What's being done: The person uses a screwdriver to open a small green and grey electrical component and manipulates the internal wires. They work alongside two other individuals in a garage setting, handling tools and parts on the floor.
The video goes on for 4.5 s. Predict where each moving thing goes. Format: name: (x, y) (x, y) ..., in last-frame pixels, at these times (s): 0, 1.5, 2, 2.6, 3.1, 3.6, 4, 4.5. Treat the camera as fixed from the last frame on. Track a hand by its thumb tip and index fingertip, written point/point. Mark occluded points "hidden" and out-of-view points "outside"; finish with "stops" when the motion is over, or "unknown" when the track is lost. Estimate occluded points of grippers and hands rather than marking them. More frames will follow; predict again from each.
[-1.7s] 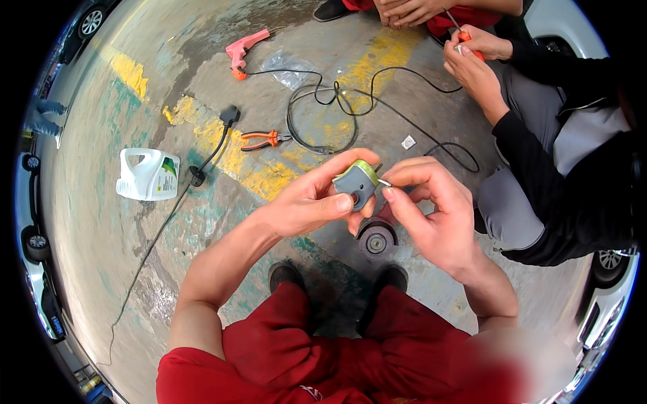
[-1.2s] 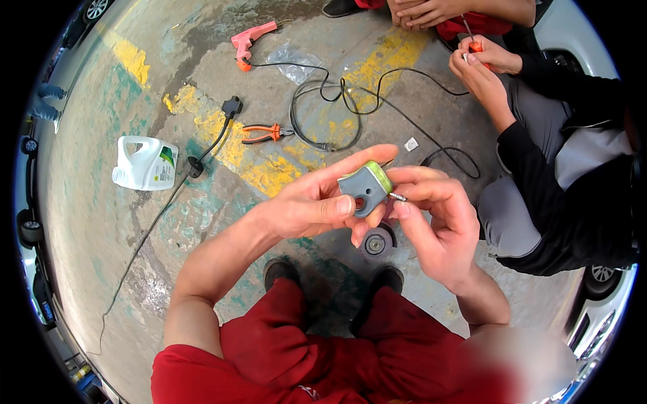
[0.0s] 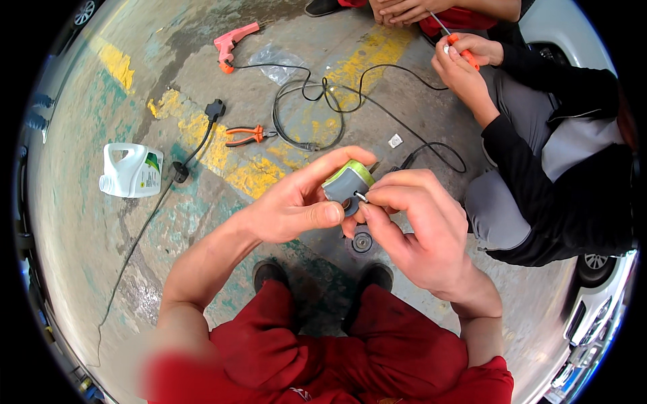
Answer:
green and grey electrical plug: (348, 186) (353, 181) (356, 194) (356, 181) (359, 185) (363, 188) (359, 177) (359, 186)
left hand: (348, 215)/(369, 157) (359, 217)/(371, 154) (358, 220)/(372, 169) (362, 213)/(369, 159) (364, 216)/(371, 166) (366, 216)/(377, 166) (366, 206)/(370, 158) (366, 217)/(371, 166)
right hand: (368, 207)/(377, 199) (374, 199)/(377, 189) (369, 196)/(374, 198) (371, 191)/(375, 183) (371, 192)/(374, 188) (376, 189)/(374, 194) (370, 188)/(376, 180) (370, 192)/(369, 195)

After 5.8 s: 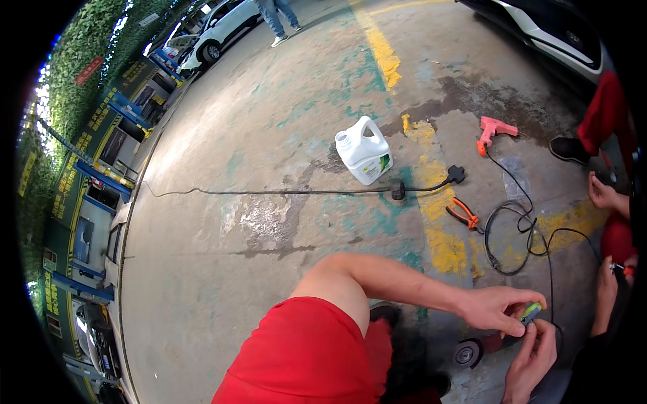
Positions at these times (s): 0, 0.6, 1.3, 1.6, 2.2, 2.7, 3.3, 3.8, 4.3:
left hand: (520, 337)/(541, 307) (515, 336)/(538, 312) (511, 336)/(539, 306) (510, 341)/(541, 316) (514, 341)/(543, 309) (510, 342)/(537, 312) (523, 311)/(536, 296) stops
right hand: (534, 327)/(534, 326) (530, 320)/(526, 314) (528, 326)/(532, 324) (529, 324)/(526, 328) (535, 327)/(537, 323) (529, 331)/(531, 328) (535, 322)/(540, 312) (527, 321)/(517, 319) (529, 325)/(524, 313)

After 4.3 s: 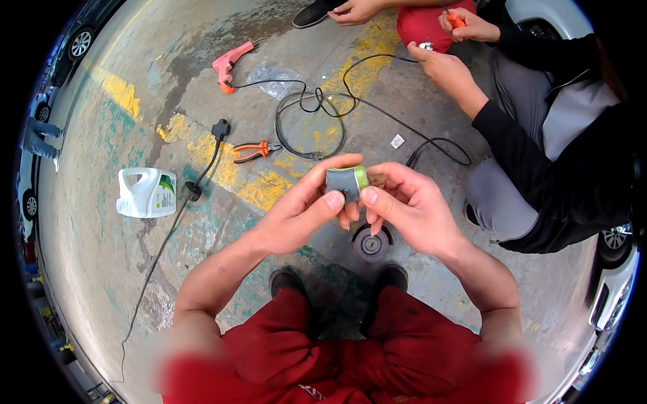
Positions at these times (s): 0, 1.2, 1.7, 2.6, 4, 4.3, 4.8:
green and grey electrical plug: (347, 183) (354, 192) (353, 205) (349, 210) (349, 191) (348, 186) (358, 186)
left hand: (341, 194)/(356, 161) (343, 220)/(347, 172) (341, 239)/(345, 196) (339, 226)/(347, 195) (329, 194)/(337, 168) (325, 187)/(334, 165) (343, 207)/(332, 185)
right hand: (364, 191)/(352, 182) (365, 211)/(356, 161) (366, 216)/(345, 175) (347, 231)/(350, 196) (374, 187)/(382, 187) (368, 200)/(372, 174) (357, 207)/(355, 168)

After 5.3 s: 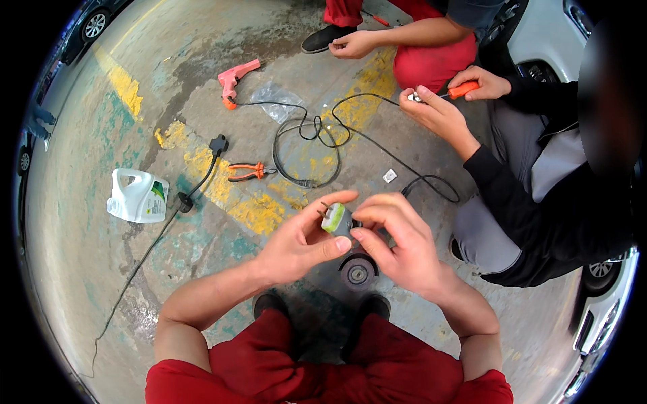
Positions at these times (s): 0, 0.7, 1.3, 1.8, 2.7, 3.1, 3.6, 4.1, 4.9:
green and grey electrical plug: (339, 220) (341, 222) (335, 218) (334, 223) (333, 234) (333, 231) (330, 220) (318, 224) (313, 190)
orange-handled screwdriver: (457, 92) (457, 92) (457, 92) (457, 92) (457, 92) (457, 92) (457, 92) (393, 164) (408, 198)
left hand: (349, 244)/(353, 197) (354, 242)/(354, 210) (348, 236)/(344, 208) (346, 232)/(344, 234) (343, 243)/(345, 238) (342, 240)/(343, 230) (341, 231)/(340, 218) (327, 230)/(327, 216) (298, 184)/(326, 174)
right hand: (356, 234)/(359, 215) (358, 228)/(360, 220) (352, 224)/(352, 215) (354, 231)/(351, 224) (349, 243)/(348, 236) (348, 241)/(349, 234) (364, 202)/(368, 195) (387, 160)/(400, 156) (414, 202)/(448, 175)

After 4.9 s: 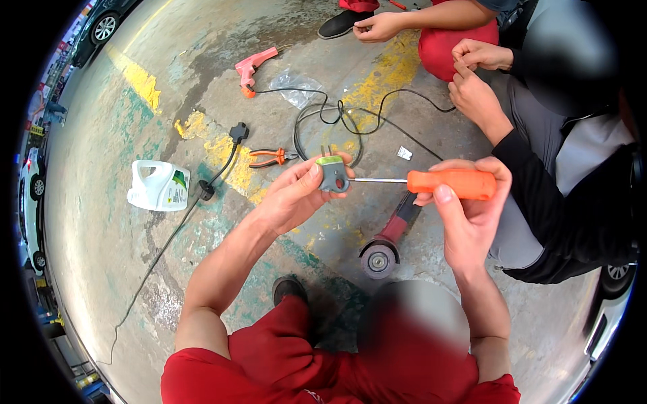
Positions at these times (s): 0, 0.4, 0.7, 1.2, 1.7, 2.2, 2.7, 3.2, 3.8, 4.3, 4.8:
green and grey electrical plug: (333, 174) (338, 184) (336, 183) (326, 188) (322, 188) (321, 189) (308, 162) (313, 172) (327, 185) (333, 177) (348, 183)
orange-handled screwdriver: (430, 183) (433, 197) (433, 200) (410, 220) (419, 209) (430, 215) (423, 171) (411, 170) (426, 141) (408, 138) (408, 138)
left hand: (316, 168)/(346, 158) (323, 180)/(354, 164) (324, 179)/(350, 165) (319, 191)/(337, 168) (322, 201)/(334, 166) (318, 200)/(331, 164) (289, 151)/(317, 141) (300, 162)/(321, 154) (322, 194)/(338, 164) (329, 184)/(338, 155) (344, 199)/(345, 164)
right hand: (436, 187)/(471, 159) (430, 213)/(479, 179) (427, 217)/(475, 185) (424, 235)/(431, 227) (426, 226)/(445, 198) (423, 230)/(444, 205) (431, 170)/(418, 175) (404, 170)/(400, 175) (426, 149)/(435, 145) (357, 206)/(346, 181) (359, 208)/(363, 180)

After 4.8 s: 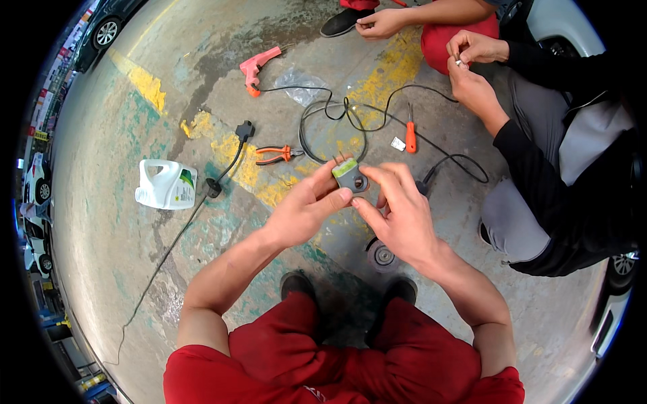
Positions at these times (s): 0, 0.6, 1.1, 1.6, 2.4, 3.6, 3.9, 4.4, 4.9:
green and grey electrical plug: (351, 177) (356, 182) (361, 176) (366, 184) (364, 190) (365, 191) (363, 191) (363, 211) (379, 206)
left hand: (348, 192)/(348, 158) (351, 188)/(356, 167) (350, 184)/(356, 176) (354, 199)/(356, 168) (355, 209)/(356, 172) (352, 184)/(352, 179) (357, 204)/(355, 181) (311, 276)/(303, 242) unknown
right hand: (362, 200)/(366, 172) (366, 201)/(367, 176) (380, 179)/(361, 187) (369, 194)/(367, 172) (367, 208)/(372, 169) (364, 199)/(367, 180) (366, 203)/(361, 180) (362, 223)/(373, 211) (381, 215)/(387, 205)

